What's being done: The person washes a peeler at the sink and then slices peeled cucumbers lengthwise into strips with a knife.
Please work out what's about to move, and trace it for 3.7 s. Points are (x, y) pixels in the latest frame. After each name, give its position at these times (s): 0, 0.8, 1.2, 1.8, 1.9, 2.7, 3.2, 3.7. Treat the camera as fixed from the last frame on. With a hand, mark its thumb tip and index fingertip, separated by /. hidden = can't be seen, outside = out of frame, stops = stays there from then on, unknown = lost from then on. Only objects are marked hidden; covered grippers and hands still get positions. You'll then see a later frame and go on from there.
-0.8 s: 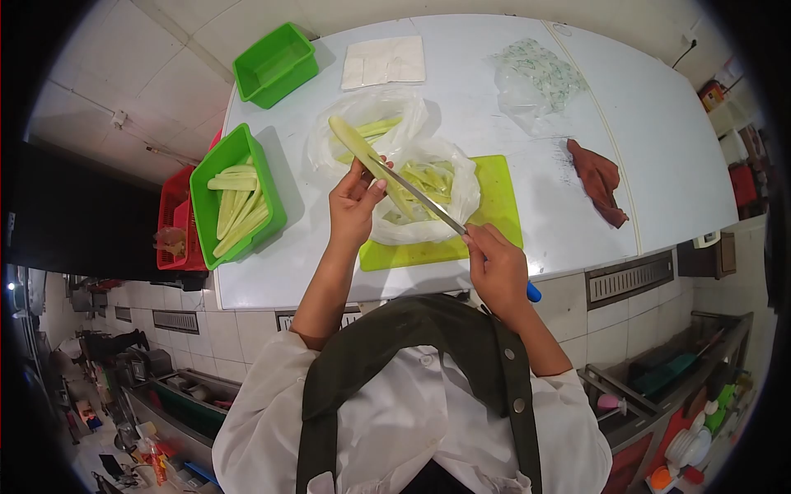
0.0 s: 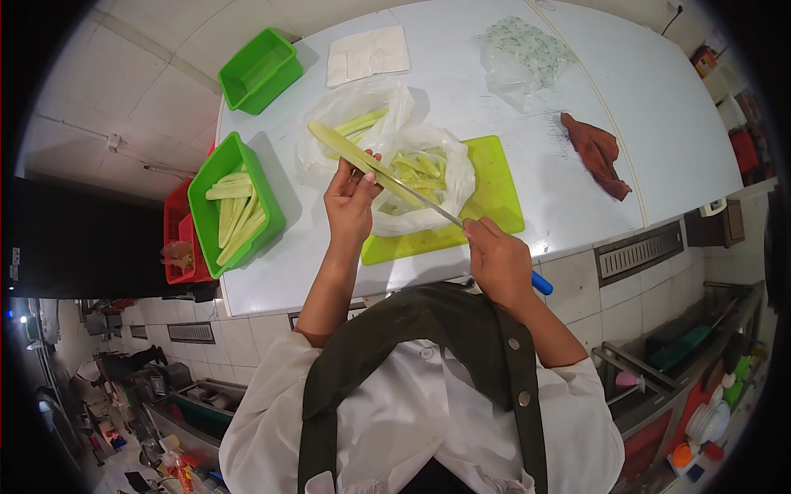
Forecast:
long peeled cucumber piece: (366, 163) (403, 197) (405, 201) (400, 209) (400, 210) (388, 214) (384, 181) (381, 179)
kitchen knife with blue handle: (455, 221) (477, 244) (474, 235) (475, 226) (459, 235) (472, 222) (451, 243) (457, 241)
left hand: (369, 173)/(352, 145) (404, 197)/(394, 177) (404, 196)/(401, 178) (396, 202)/(403, 188) (396, 203)/(404, 189) (378, 204)/(396, 192) (378, 185)/(378, 159) (378, 183)/(373, 155)
right hand: (475, 238)/(469, 228) (488, 255)/(486, 250) (481, 244)/(479, 239) (482, 237)/(481, 233) (478, 241)/(477, 236) (480, 233)/(482, 231) (458, 246)/(456, 249) (462, 243)/(462, 244)

